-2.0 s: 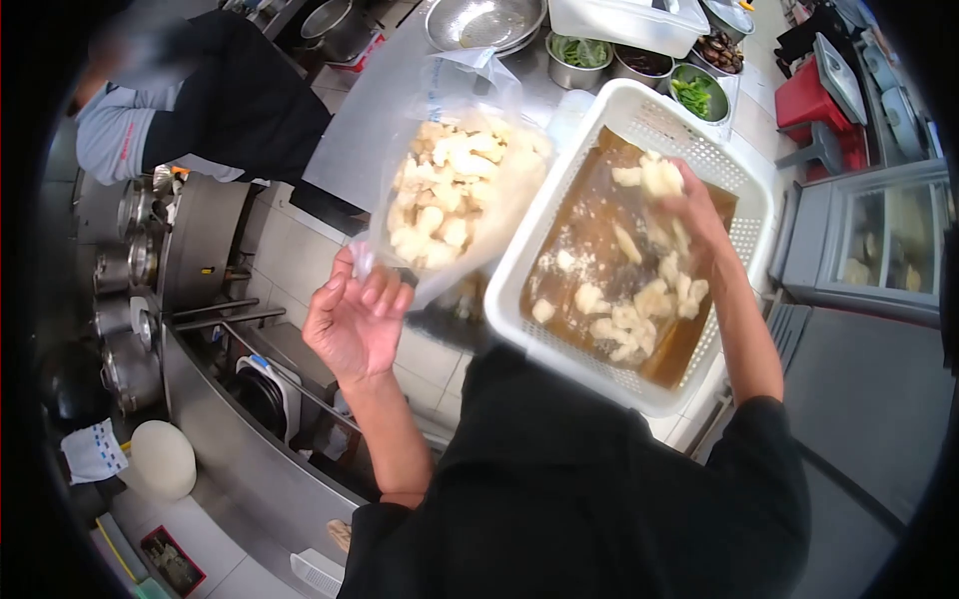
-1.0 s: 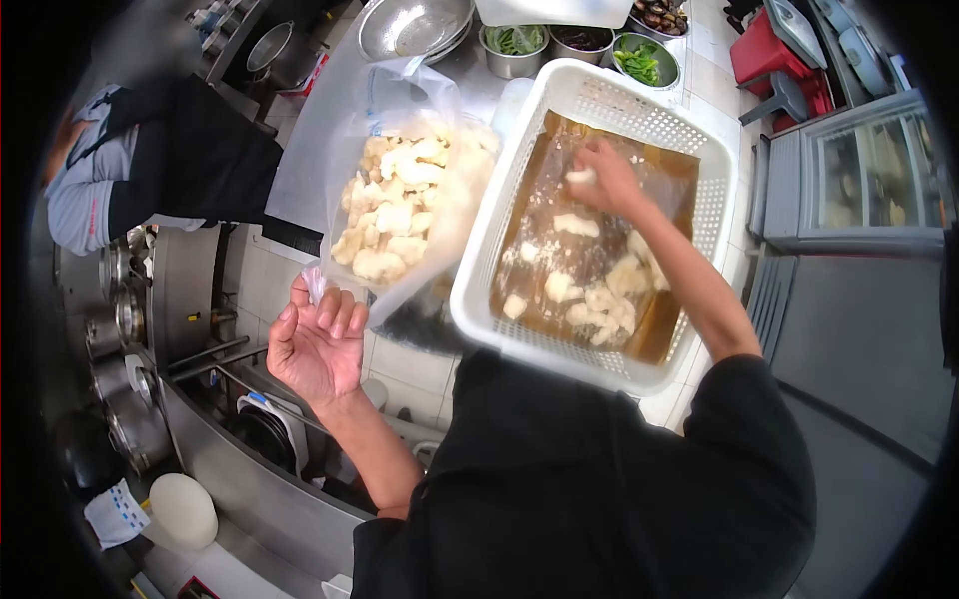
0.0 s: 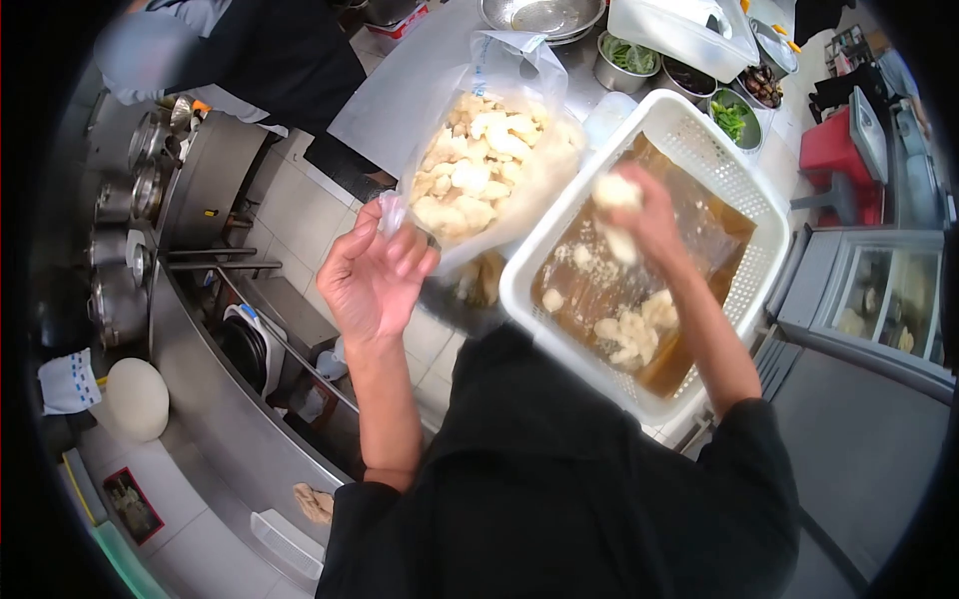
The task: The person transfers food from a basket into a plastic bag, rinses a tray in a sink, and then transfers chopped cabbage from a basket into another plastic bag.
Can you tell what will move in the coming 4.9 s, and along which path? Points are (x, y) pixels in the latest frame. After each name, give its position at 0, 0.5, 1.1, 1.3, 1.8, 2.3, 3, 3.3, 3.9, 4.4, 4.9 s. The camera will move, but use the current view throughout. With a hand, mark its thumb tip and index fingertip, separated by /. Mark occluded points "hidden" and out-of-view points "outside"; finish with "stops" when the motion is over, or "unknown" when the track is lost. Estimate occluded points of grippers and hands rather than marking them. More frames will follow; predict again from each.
clear plastic bag of food: (482, 160) (506, 165) (505, 173) (500, 174) (497, 169) (501, 164) (496, 167) (503, 163) (508, 166) (502, 167) (495, 153)
handful of pale food pieces: (638, 329) (638, 329) (642, 316) (637, 310) (665, 306) (593, 165) hidden hidden hidden hidden hidden
handful of pale food pieces: hidden hidden hidden hidden hidden hidden (634, 257) (634, 257) (637, 257) (569, 310) (598, 250)
left hand: (356, 226)/(389, 205) (354, 229)/(403, 203) (351, 228)/(400, 199) (350, 232)/(399, 201) (349, 232)/(391, 201) (349, 222)/(403, 196) (340, 212)/(400, 183) (339, 213)/(398, 186) (344, 219)/(403, 193) (348, 222)/(399, 192) (350, 220)/(390, 189)
right hand: (597, 217)/(600, 188) (525, 99)/(548, 59) (623, 357)/(656, 285) (628, 339)/(650, 285) (658, 298)/(668, 276) (563, 182)/(568, 152) (660, 338)/(657, 302) (670, 335)/(668, 298) (647, 270)/(646, 247) (580, 323)/(573, 306) (586, 267)/(581, 242)

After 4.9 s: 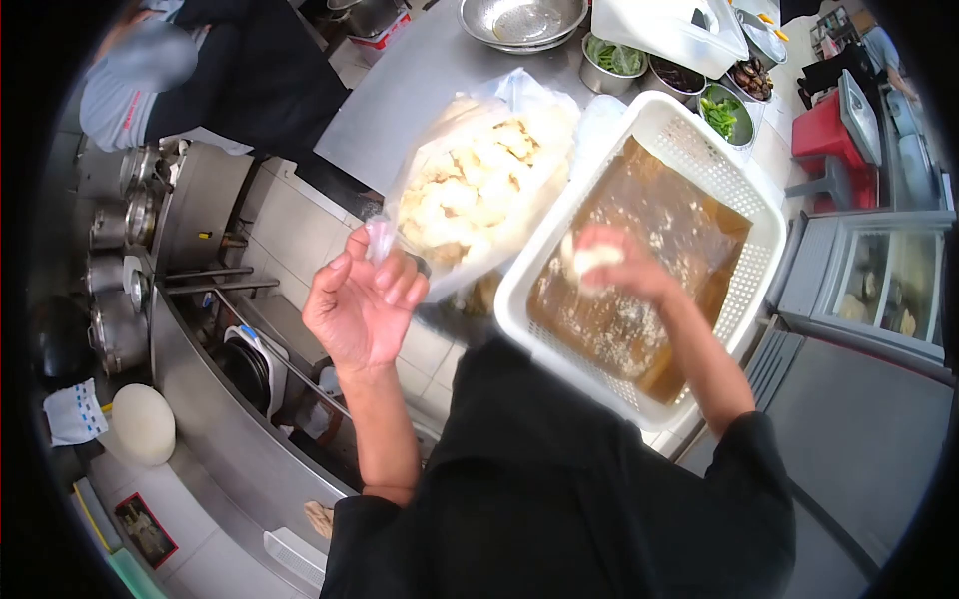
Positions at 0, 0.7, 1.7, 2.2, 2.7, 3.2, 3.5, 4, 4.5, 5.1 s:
clear plastic bag of food: (479, 180) (480, 172) (418, 157) (416, 149) (189, 362) (899, 470) hidden (911, 325) (924, 284) (902, 213)
translucent plastic tub with white bags: (667, 30) (667, 30) (667, 30) (667, 30) (667, 30) (667, 30) (667, 30) (736, 20) outside (374, 183)
left hand: (337, 258)/(375, 224) (320, 252)/(368, 219) (237, 201)/(259, 165) (204, 185)/(233, 157) unknown
right hand: (580, 283)/(574, 257) (511, 118)/(511, 111) (540, 10)/outside outside/(592, 5) unknown

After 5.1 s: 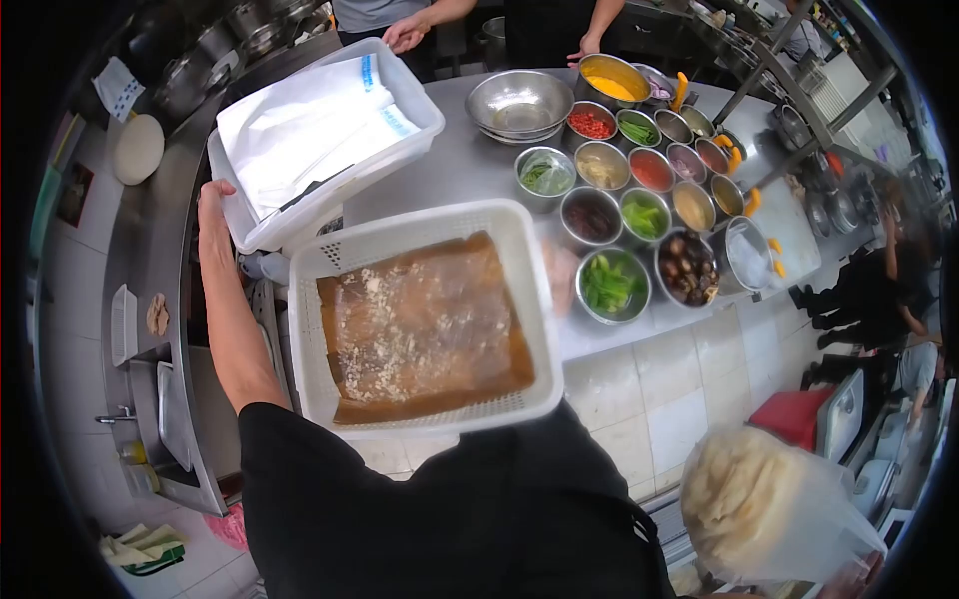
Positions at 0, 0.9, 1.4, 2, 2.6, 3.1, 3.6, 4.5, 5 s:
clear plastic bag of food: (767, 506) hidden hidden (406, 547) outside (790, 562) hidden hidden hidden
translucent plastic tub with white bags: (322, 142) hidden hidden (162, 273) (161, 265) stops

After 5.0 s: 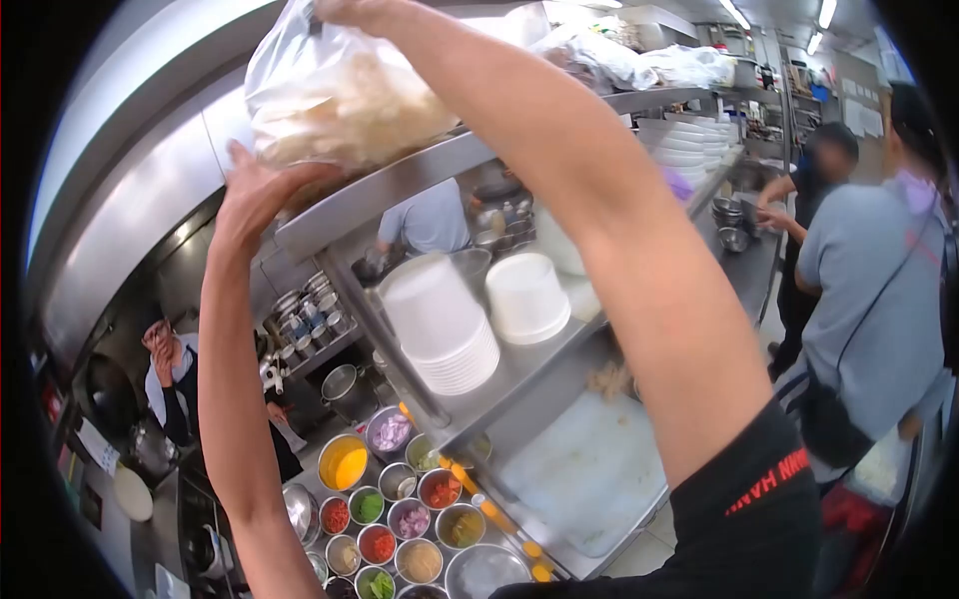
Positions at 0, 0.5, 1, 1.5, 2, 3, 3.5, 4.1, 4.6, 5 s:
clear plastic bag of food: (348, 97) (402, 99) (196, 237) hidden hidden hidden hidden hidden hidden hidden
left hand: (332, 168)/(296, 129) (404, 137)/(335, 88) (334, 269)/(261, 179) outside unknown
right hand: (317, 5)/(318, 6) outside (352, 104)/(363, 75) (335, 171)/(343, 148) (189, 435)/(180, 408) outside outside outside stops

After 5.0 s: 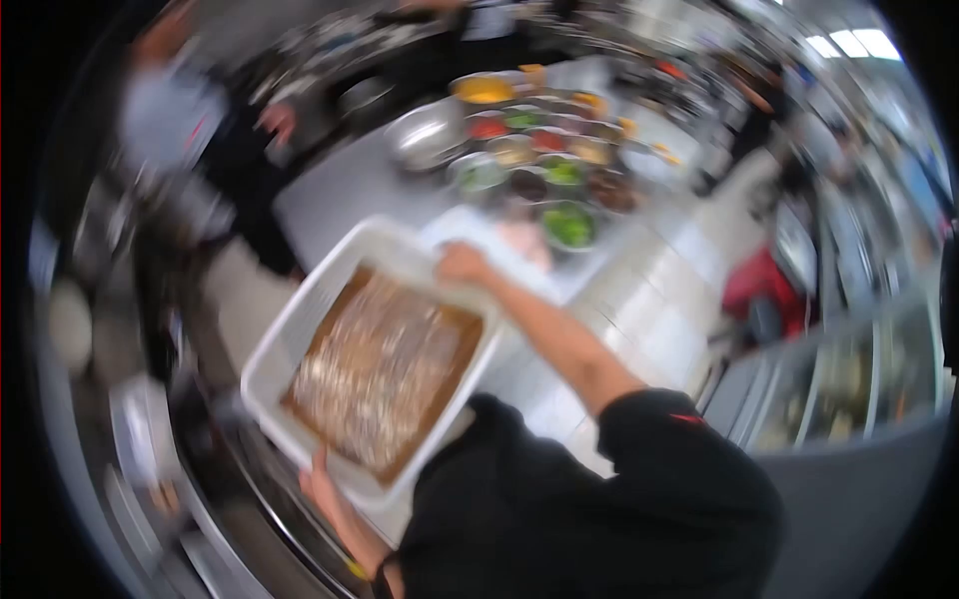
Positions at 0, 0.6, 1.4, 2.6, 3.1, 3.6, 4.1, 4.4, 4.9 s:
large white perforated basket: (375, 359) (363, 328) (363, 329) (367, 333) (352, 353) (351, 341) (318, 355) (288, 376) (248, 391)
brown liner sheet: (382, 371) (382, 371) (382, 371) (382, 371) (382, 371) (382, 371) (326, 367) (288, 385) (247, 408)
left hand: (320, 447)/(314, 441) (301, 440)/(304, 432) (297, 440)/(302, 433) (296, 435)/(301, 432) (287, 433)/(286, 427) (264, 426)/(258, 415) (235, 427)/(232, 412) (230, 446)/(226, 432) (223, 461)/(217, 450)
right hand: (447, 270)/(441, 254) (447, 248)/(437, 241) (455, 247)/(448, 238) (448, 237)/(447, 234) (440, 262)/(434, 224) (412, 329)/(419, 292) (396, 347)/(409, 331) (342, 361)/(349, 349) (261, 411)/(271, 410)

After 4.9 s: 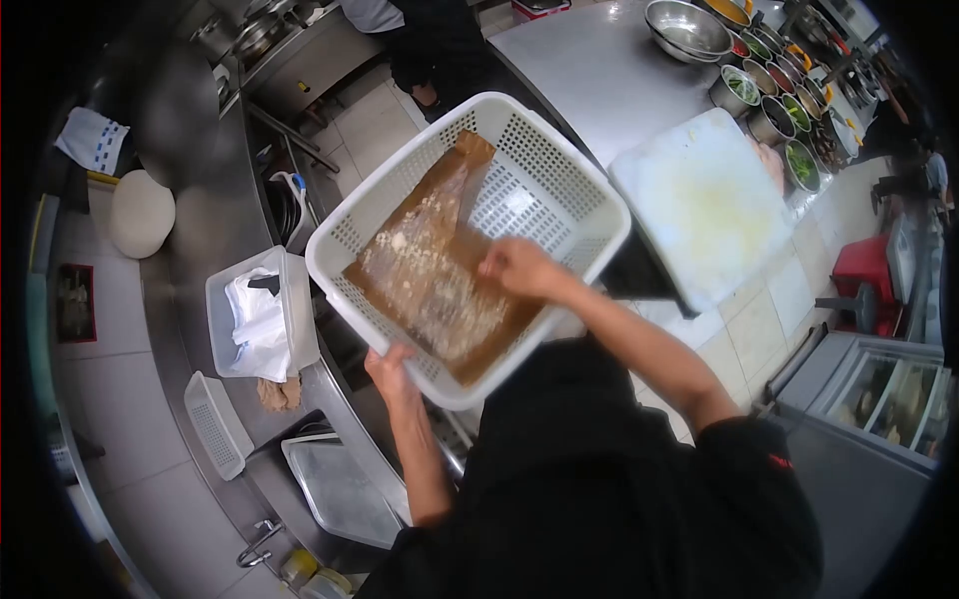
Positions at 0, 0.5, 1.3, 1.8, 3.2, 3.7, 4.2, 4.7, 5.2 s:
large white perforated basket: (468, 247) (454, 266) (443, 270) (452, 263) (449, 217) (304, 457) outside outside (433, 598)
brown liner sheet: (439, 270) (436, 283) (431, 279) (434, 273) (534, 230) (503, 265) hidden hidden hidden
left hand: (407, 348)/(396, 332) (403, 362)/(392, 345) (414, 358)/(408, 349) (414, 353)/(409, 339) (450, 263)/(446, 253) (370, 541)/(357, 530) outside outside (468, 590)/(470, 589)
right hand: (485, 275)/(495, 274) (467, 284)/(483, 259) (438, 239)/(453, 238) (440, 229)/(443, 225) (542, 235)/(545, 237) (510, 253)/(511, 249) (372, 456)/(368, 444) (317, 533)/(308, 527) (254, 514)/(248, 511)

